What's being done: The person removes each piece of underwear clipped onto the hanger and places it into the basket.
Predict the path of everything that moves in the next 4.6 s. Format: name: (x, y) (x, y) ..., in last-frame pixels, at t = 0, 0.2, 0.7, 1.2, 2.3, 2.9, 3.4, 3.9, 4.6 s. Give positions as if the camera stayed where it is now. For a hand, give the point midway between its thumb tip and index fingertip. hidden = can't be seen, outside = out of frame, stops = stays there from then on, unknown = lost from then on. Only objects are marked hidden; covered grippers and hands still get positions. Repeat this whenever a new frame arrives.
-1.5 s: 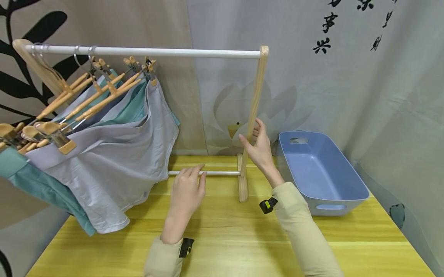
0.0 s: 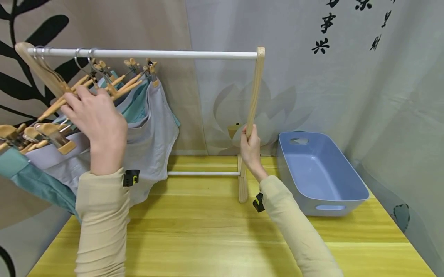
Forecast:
wooden clip hanger: (112, 98) (112, 97) (114, 97) (115, 96) (115, 95) (119, 95) (122, 97) (127, 107) (138, 125)
light grey underwear: (132, 158) (131, 158) (134, 158) (136, 158) (137, 158) (140, 158) (143, 160) (148, 164) (156, 173)
left hand: (99, 103) (96, 102) (100, 101) (100, 101) (101, 101) (104, 97) (105, 103) (109, 114) (121, 132)

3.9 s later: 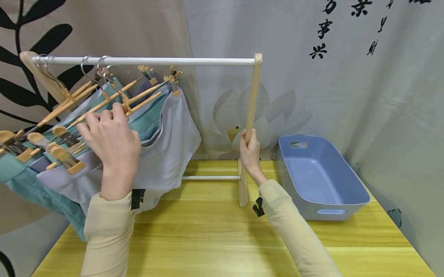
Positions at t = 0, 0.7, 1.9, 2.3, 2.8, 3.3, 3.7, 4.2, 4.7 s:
wooden clip hanger: (129, 112) (139, 130) (162, 149) (178, 155) (203, 165) (215, 170) (215, 171) (216, 172) (220, 174)
light grey underwear: (149, 168) (158, 176) (180, 195) (192, 200) (211, 215) (218, 217) (219, 220) (222, 222) (225, 223)
left hand: (112, 119) (123, 136) (150, 150) (165, 155) (190, 164) (198, 169) (197, 171) (200, 170) (202, 171)
right hand: (238, 136) (238, 136) (246, 148) (254, 143) (265, 145) (275, 156) (276, 159) (281, 164) (287, 166)

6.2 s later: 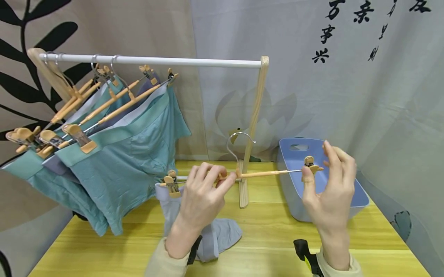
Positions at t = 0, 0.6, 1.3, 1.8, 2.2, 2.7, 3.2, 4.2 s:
wooden clip hanger: (239, 175) (248, 181) (260, 179) stops
left hand: (220, 176) (233, 179) (200, 168) (197, 172) (199, 174) (199, 176) (197, 176) (201, 173)
right hand: (307, 154) (256, 179) (267, 177) stops

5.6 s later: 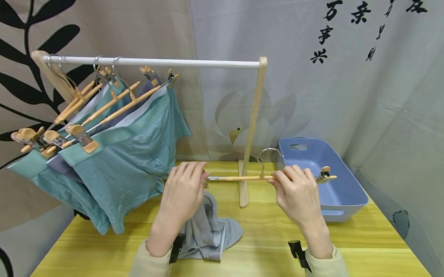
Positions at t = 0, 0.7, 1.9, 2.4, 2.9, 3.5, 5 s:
wooden clip hanger: (262, 177) (261, 178) (263, 178) (264, 178) (266, 177) (266, 177) (252, 179)
left hand: (204, 169) (202, 176) (203, 176) (204, 177) (207, 179) (201, 182) (223, 184)
right hand: (266, 177) (265, 178) (267, 176) (267, 175) (270, 175) (269, 175) (255, 178)

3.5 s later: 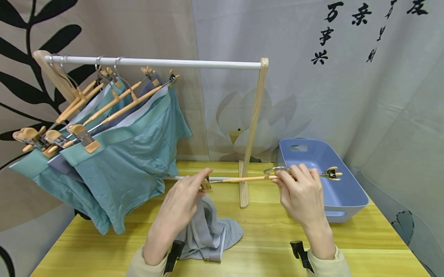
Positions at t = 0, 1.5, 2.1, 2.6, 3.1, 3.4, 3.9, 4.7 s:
wooden clip hanger: (266, 178) (252, 180) (232, 174) (227, 171) (216, 165) (211, 163) (200, 159) (188, 150)
light grey underwear: (205, 232) (214, 236) (207, 233) (202, 239) (228, 217) (270, 175) (314, 167) (316, 194)
left hand: (202, 182) (224, 184) (206, 180) (202, 177) (191, 174) (186, 173) (175, 170) (164, 163)
right hand: (270, 175) (256, 179) (207, 215) (198, 239) (231, 210) (276, 172) (323, 163) (311, 170)

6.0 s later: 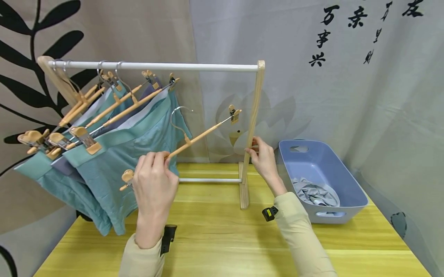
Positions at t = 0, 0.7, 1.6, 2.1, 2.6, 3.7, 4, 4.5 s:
wooden clip hanger: (189, 143) (197, 129) (210, 108) (217, 101) (226, 101) (230, 105) stops
left hand: (164, 157) (171, 144) (182, 121) (191, 116) (200, 115) (215, 119) (211, 120) (166, 105)

